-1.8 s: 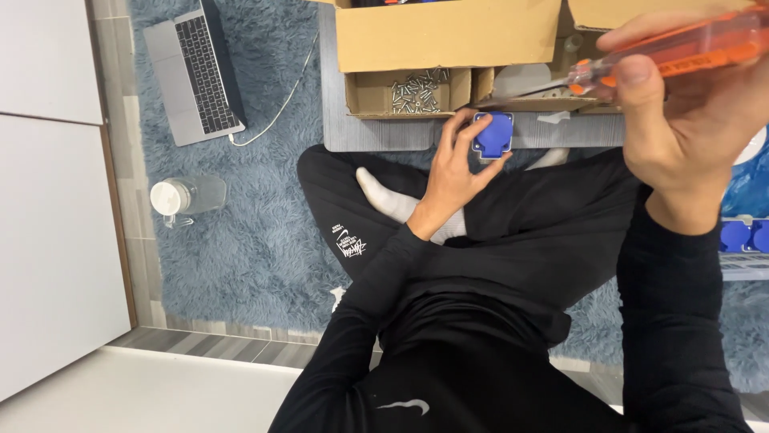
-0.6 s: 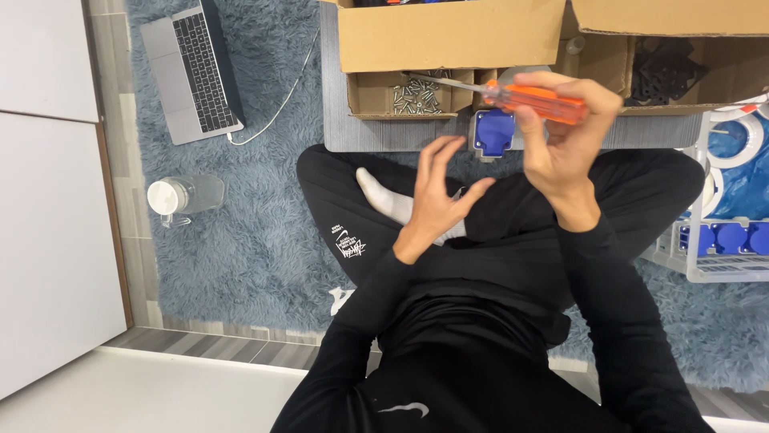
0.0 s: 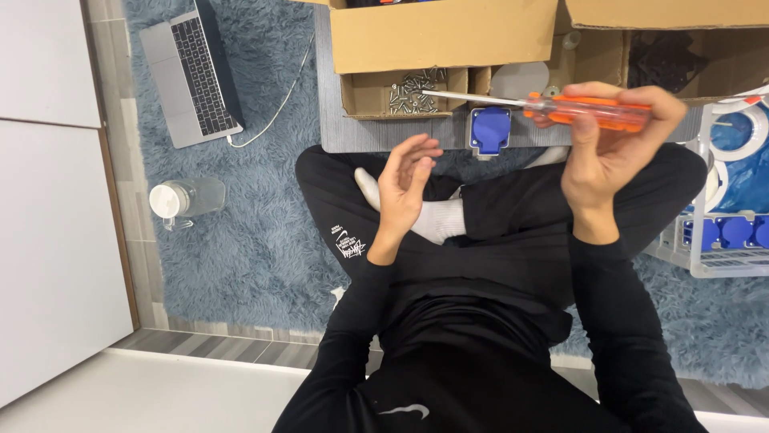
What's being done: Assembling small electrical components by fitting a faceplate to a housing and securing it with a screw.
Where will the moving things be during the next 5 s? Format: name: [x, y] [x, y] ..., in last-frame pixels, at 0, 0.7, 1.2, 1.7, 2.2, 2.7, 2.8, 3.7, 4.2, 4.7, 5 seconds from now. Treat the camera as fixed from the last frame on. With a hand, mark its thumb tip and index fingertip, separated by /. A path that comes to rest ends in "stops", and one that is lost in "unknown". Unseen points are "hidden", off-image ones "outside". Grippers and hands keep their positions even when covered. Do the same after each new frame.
orange-handled screwdriver: [550, 107] [585, 142] [587, 150] [622, 141] [621, 109] [603, 102] [597, 105] [584, 110] [582, 111] [577, 108] [572, 113]
small metal screw: [418, 91] [426, 150] [436, 162] [465, 174] [528, 132] stops
left hand: [430, 163]/[425, 136] [421, 161]/[425, 136] [431, 173]/[426, 161] [461, 186]/[457, 175] [494, 162]/[479, 117] [497, 158]/[479, 119] stops
right hand: [582, 106]/[628, 97] [636, 138]/[679, 116] [636, 147]/[681, 121] [646, 147]/[745, 87] [612, 109]/[713, 54] [589, 116]/[664, 46] [591, 121]/[658, 45] [585, 126]/[601, 58] [550, 113]/[601, 56] [540, 118]/[585, 53] [569, 134]/[583, 58]

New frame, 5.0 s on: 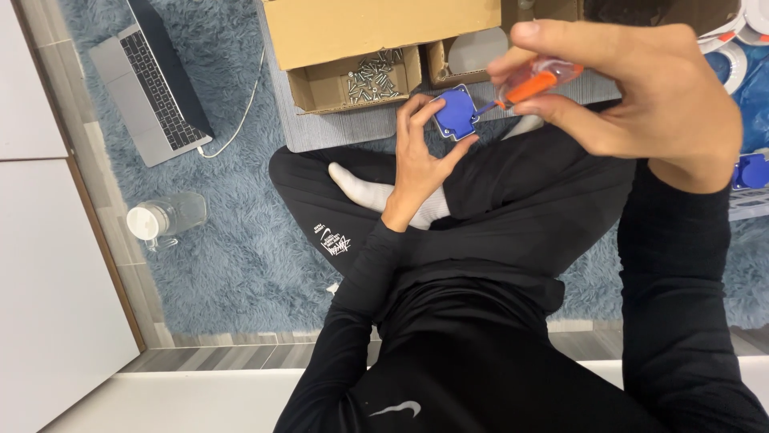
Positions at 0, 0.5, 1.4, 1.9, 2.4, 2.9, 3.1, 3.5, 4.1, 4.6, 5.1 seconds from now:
small metal screw: [476, 118] [475, 120] [473, 120] [471, 121] [472, 123] [470, 127] [471, 128] [471, 129] [468, 135] stops
right hand: [526, 108]/[522, 25] [470, 67]/[540, 18] [485, 90]/[495, 39] [532, 110]/[499, 56] [479, 84]/[514, 23] [527, 107]/[502, 25] [496, 109]/[502, 41] [471, 75]/[513, 19] [508, 120]/[496, 43] [466, 84]/[513, 21] [521, 113]/[502, 35]

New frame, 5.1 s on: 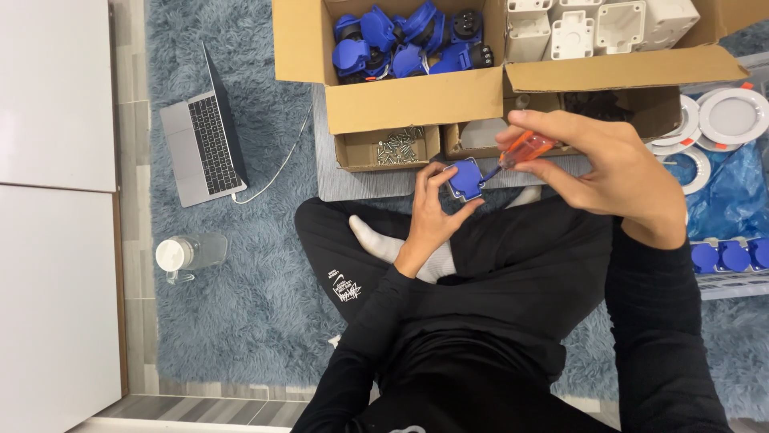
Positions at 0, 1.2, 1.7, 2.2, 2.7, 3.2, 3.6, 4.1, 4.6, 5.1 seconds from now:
right hand: [524, 172]/[511, 115] [505, 170]/[503, 121] [495, 158]/[510, 115] [500, 171]/[509, 123] [483, 139]/[515, 105] [513, 170]/[513, 120] [489, 138]/[522, 109] [527, 172]/[510, 113] [489, 146]/[522, 107] [527, 165]/[506, 106]

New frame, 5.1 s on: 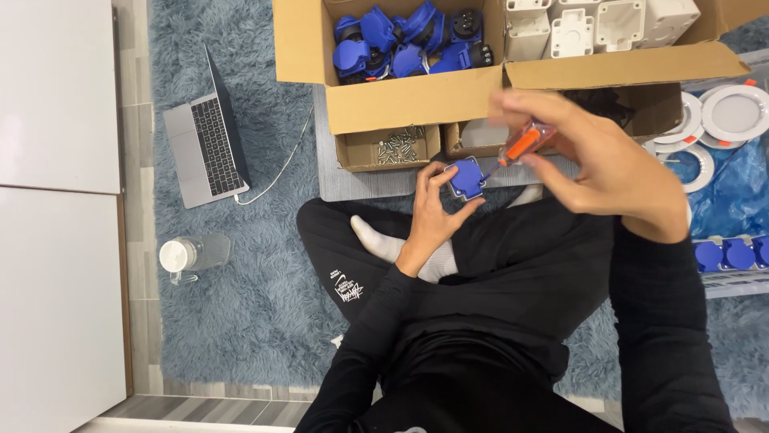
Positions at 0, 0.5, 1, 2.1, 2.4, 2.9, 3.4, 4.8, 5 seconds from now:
orange-handled screwdriver: [519, 147] [519, 147] [516, 144] [563, 165] [543, 213] [450, 301] [445, 305] stops
white socket housing with blue faceplate: [465, 178] [466, 177] [467, 179] [467, 179] [467, 178] [458, 190] [480, 232] [461, 237] [456, 234]
small metal screw: [482, 183] [483, 183] [483, 184] [484, 184] [482, 185] [471, 200] hidden hidden hidden
left hand: [481, 202]/[453, 167] [481, 202]/[453, 168] [480, 202]/[453, 168] [482, 203]/[454, 170] [482, 204]/[454, 169] [474, 213]/[451, 167] [483, 258]/[480, 205] [463, 259]/[456, 207] [460, 257]/[453, 208]
right hand: [530, 164]/[508, 104] [492, 151]/[516, 111] [489, 165]/[503, 110] [538, 137]/[585, 120] [528, 206]/[552, 176] [459, 307]/[460, 295] [506, 226]/[484, 221] [471, 259]/[476, 213] [470, 262]/[472, 217]

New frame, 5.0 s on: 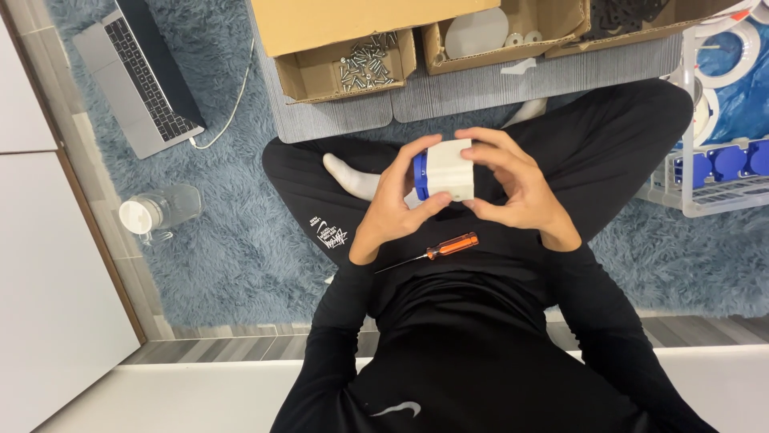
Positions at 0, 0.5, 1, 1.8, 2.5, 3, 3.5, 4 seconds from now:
white socket housing with blue faceplate: [445, 171] [453, 163] [453, 163] [441, 167] [444, 161] [455, 163] [450, 173] [694, 109]
left hand: [451, 197]/[438, 138] [458, 195]/[434, 130] [457, 192]/[443, 143] [411, 162]/[435, 131] [461, 187]/[440, 141] [453, 185]/[440, 133] [426, 174]/[447, 147] [432, 193]/[429, 164]
right hand: [463, 202]/[462, 148] [460, 192]/[464, 127] [467, 200]/[466, 123] [441, 187]/[438, 166] [466, 167]/[459, 123] [447, 192]/[465, 132] [445, 191]/[454, 147] [667, 133]/[730, 88]

